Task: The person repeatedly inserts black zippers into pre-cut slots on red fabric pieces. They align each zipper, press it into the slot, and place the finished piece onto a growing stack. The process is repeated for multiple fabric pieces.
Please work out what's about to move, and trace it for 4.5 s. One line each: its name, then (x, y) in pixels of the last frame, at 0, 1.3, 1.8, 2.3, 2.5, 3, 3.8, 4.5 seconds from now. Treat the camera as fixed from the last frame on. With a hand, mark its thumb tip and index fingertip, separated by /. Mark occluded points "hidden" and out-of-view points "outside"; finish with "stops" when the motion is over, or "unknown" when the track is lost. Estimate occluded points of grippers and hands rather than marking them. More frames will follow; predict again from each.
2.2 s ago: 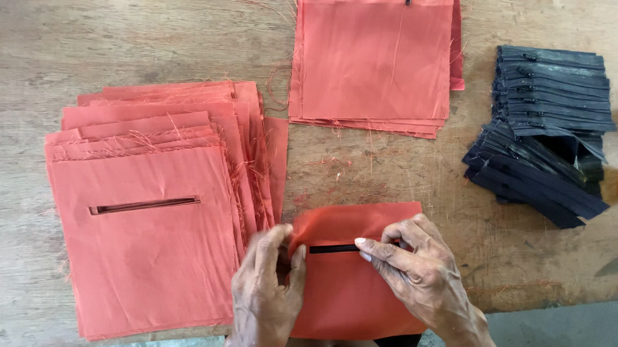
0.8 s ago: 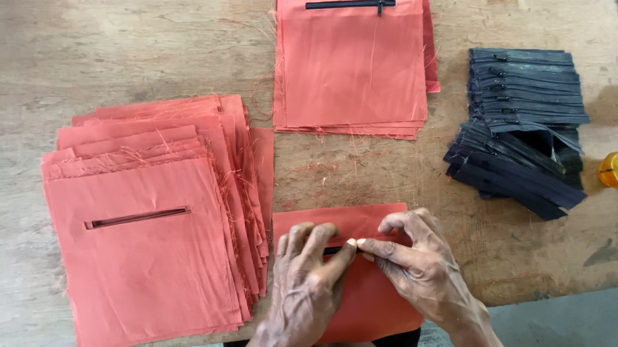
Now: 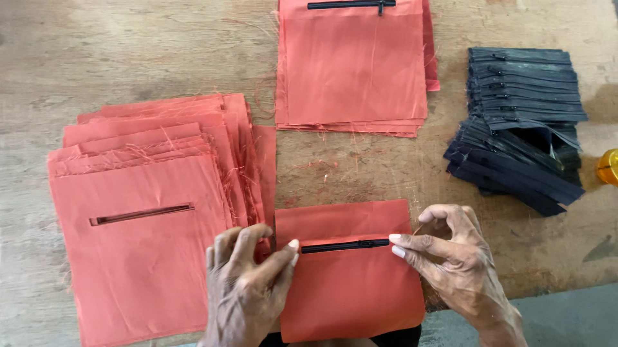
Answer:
red fabric piece with black zipper: (348, 272) (355, 276) (356, 279) (367, 278) (383, 266) (383, 261) (401, 243) (406, 242)
left hand: (294, 260)/(294, 245) (356, 240)/(355, 229) (357, 255)/(357, 232) (382, 246)/(375, 201) (364, 238)/(353, 197) (354, 264)/(363, 189) (335, 255)/(325, 213) (365, 237)/(370, 222)
right hand: (398, 254)/(395, 238) (419, 255)/(437, 218) (399, 249)/(402, 210) (390, 241)/(393, 213) (408, 224)/(417, 192) (418, 229)/(422, 195) (444, 222)/(444, 199) (449, 202)/(448, 194)

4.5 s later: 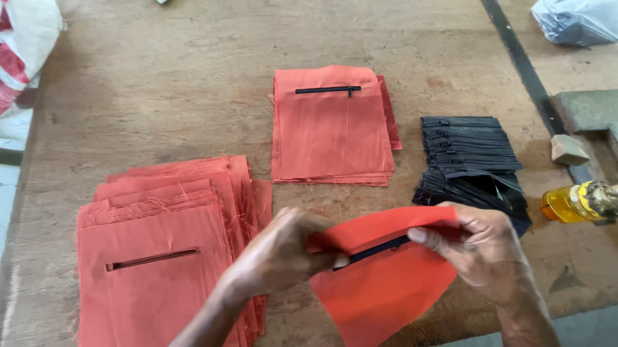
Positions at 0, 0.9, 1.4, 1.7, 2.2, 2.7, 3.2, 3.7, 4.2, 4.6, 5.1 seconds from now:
red fabric piece with black zipper: (382, 270) (357, 208) (332, 120) stops
black zipper: (478, 213) (478, 213) (478, 213) (476, 214) (472, 217) (462, 231) (443, 292) (376, 259) (364, 285) (348, 272) (354, 265)
left hand: (345, 262)/(349, 250) (299, 185)/(283, 186) (303, 196)/(291, 170) (306, 203)/(297, 170) (365, 223)/(368, 184) (437, 230)/(463, 181) (469, 273)/(463, 255) (379, 253)/(358, 229) (363, 287)/(360, 275) (353, 283)/(360, 271) (356, 270)/(356, 255)
right hand: (412, 234)/(411, 228) (400, 172)/(398, 159) (359, 82)/(366, 76) (374, 89)/(383, 62) (461, 208)/(462, 193) (467, 253)/(465, 228) (468, 302)/(463, 287) (404, 262)/(401, 241) (396, 287)/(388, 250) (384, 272)/(390, 236) (386, 263)/(390, 231)

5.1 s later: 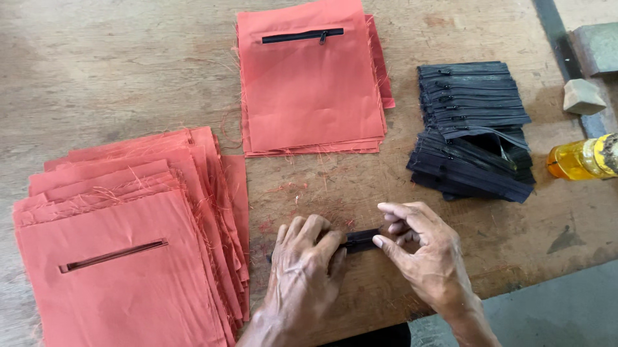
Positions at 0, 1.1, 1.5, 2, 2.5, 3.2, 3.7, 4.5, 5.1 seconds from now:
black zipper: (343, 242) (320, 250) (326, 249) (326, 249) (326, 249) (329, 248) (347, 242) (340, 244) (328, 249)
red fabric piece with slot: (124, 287) (124, 287) (112, 297) outside (247, 339) (364, 327) (364, 323) (370, 324) outside
left hand: (343, 253)/(343, 236) (228, 262)/(196, 256) (174, 266)/(163, 264) outside outside (301, 266)/(299, 255) (351, 245)/(351, 231) (337, 257)/(337, 236) (264, 303)/(248, 321)
right hand: (377, 241)/(381, 205) (334, 264)/(327, 248) (247, 288)/(229, 272) (191, 291)/(179, 251) (279, 334)/(258, 329) (393, 318)/(385, 306) (382, 308)/(370, 281) (388, 308)/(379, 286) (451, 325)/(443, 302)

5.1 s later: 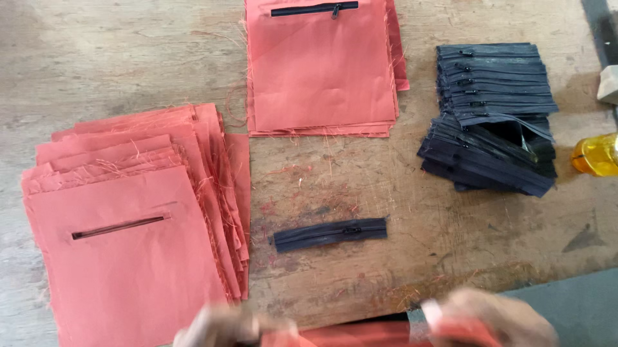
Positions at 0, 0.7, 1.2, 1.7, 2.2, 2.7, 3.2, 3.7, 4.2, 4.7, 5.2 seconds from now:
red fabric piece with slot: (352, 337) (336, 297) (334, 293) (325, 293) (320, 293) (336, 285) (338, 281) (336, 269) (335, 264) (334, 259) (330, 257)
left hand: (261, 283)/(243, 300) (260, 280)/(264, 268) (262, 272)/(262, 264) (264, 272)/(260, 264) (262, 270)/(257, 264) (261, 269)/(263, 266) (261, 265)/(261, 262) (262, 256)/(258, 247) (265, 254)/(260, 243) (279, 243)/(259, 231) (280, 234)/(260, 218)
right hand: (451, 318)/(445, 294) (399, 254)/(401, 247) (398, 252)/(399, 244) (393, 253)/(396, 243) (394, 252)/(398, 243) (400, 253)/(401, 242) (401, 248)/(400, 238) (395, 233)/(401, 224) (390, 224)/(397, 214) (387, 227)/(405, 206) (396, 219)/(411, 206)

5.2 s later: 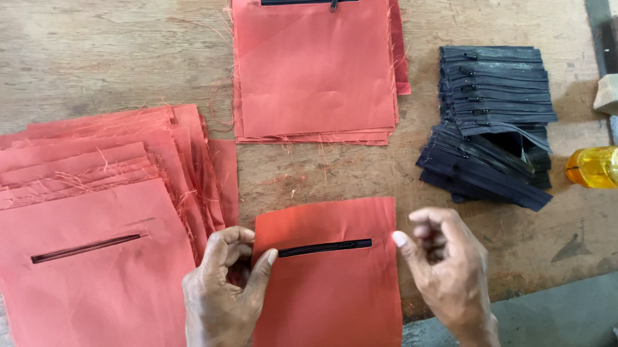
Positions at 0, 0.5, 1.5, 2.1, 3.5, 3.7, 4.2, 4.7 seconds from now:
black zipper: (323, 248) (321, 248) (320, 249) (320, 249) (323, 247) (326, 248) (321, 250) (339, 247)
red fabric piece with slot: (326, 280) (326, 279) (321, 285) (320, 286) (338, 284) (332, 286) (328, 289) (338, 289)
left hand: (271, 252)/(250, 236) (272, 250)/(248, 234) (270, 256)/(248, 237) (268, 256)/(256, 245) (323, 272)/(337, 242) (302, 269)/(309, 251) (275, 272)/(274, 253) (329, 254)/(331, 245)
right hand: (394, 236)/(410, 222) (336, 254)/(331, 243) (339, 256)/(332, 245) (338, 255)/(332, 244) (361, 257)/(351, 241) (372, 257)/(367, 241) (353, 265)/(339, 243) (360, 255)/(359, 239)

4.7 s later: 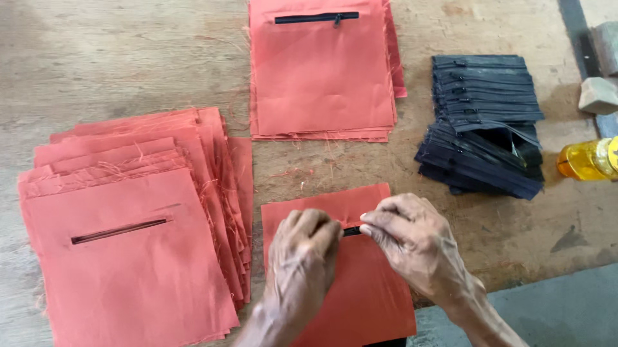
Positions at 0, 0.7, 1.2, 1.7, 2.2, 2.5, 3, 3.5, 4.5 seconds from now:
black zipper: (346, 232) (347, 233) (346, 233) (331, 235) (371, 250) (371, 252) (376, 240) (389, 251) (366, 88)
red fabric piece with slot: (346, 267) (347, 266) (344, 269) (340, 271) (368, 275) (370, 277) (381, 263) (388, 276) (362, 117)
left hand: (337, 234)/(339, 226) (338, 216)/(335, 215) (336, 247)/(342, 230) (313, 246)/(305, 206) (355, 260)/(354, 236) (358, 254)/(360, 245) (324, 257)/(317, 246) (370, 246)/(381, 196) (272, 115)/(214, 59)
right hand: (366, 236)/(364, 221) (367, 245)/(357, 228) (369, 245)/(360, 227) (383, 230)/(378, 215) (391, 260)/(384, 224) (384, 248)/(374, 234) (417, 225)/(414, 220) (407, 235)/(401, 226) (431, 98)/(436, 67)

